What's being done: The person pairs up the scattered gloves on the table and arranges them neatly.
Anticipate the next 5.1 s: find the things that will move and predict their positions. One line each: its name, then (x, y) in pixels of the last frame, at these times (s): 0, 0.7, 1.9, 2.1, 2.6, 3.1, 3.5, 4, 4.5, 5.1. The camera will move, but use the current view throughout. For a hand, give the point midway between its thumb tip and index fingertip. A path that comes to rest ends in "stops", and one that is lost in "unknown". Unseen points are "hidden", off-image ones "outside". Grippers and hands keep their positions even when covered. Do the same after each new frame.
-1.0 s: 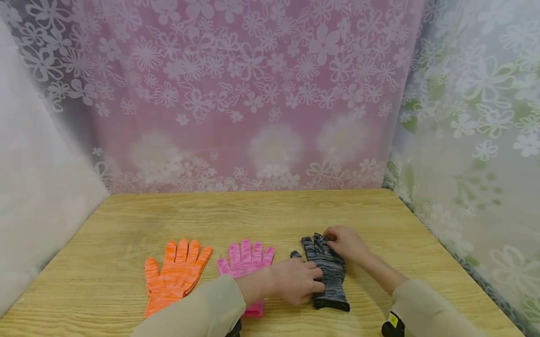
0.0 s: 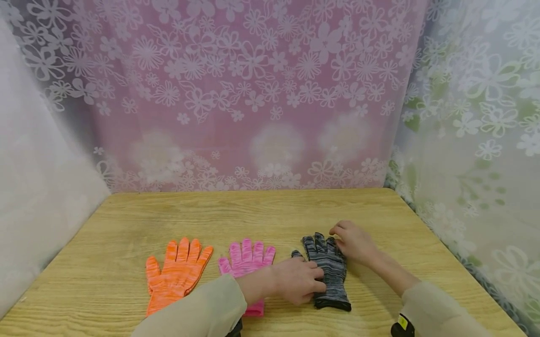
right hand: (337, 239) (335, 252) (327, 247) (327, 248) (325, 249) (328, 249) (323, 246) (317, 246) (312, 239) (311, 236)

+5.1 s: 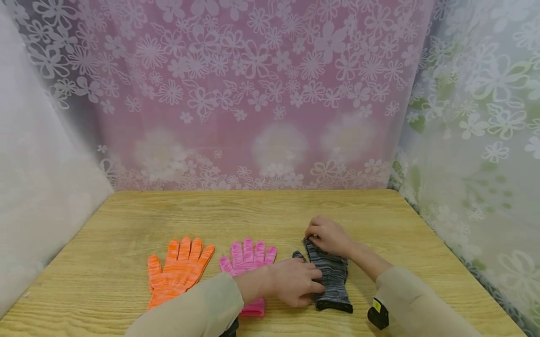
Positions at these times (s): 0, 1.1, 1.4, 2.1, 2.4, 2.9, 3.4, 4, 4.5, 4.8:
right hand: (313, 237) (316, 252) (323, 243) (349, 249) (351, 249) (352, 248) (348, 258) (348, 267) stops

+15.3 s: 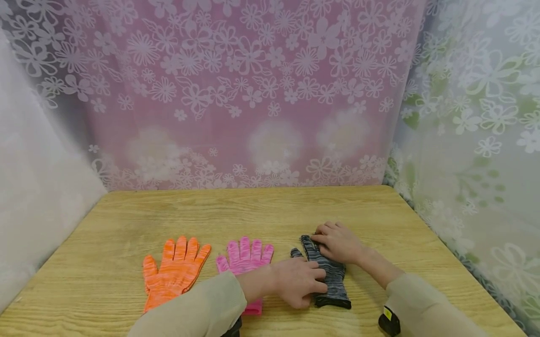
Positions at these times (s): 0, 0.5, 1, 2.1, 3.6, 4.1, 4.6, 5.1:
right hand: (319, 240) (322, 237) (321, 234) (325, 241) (320, 242) (312, 238) stops

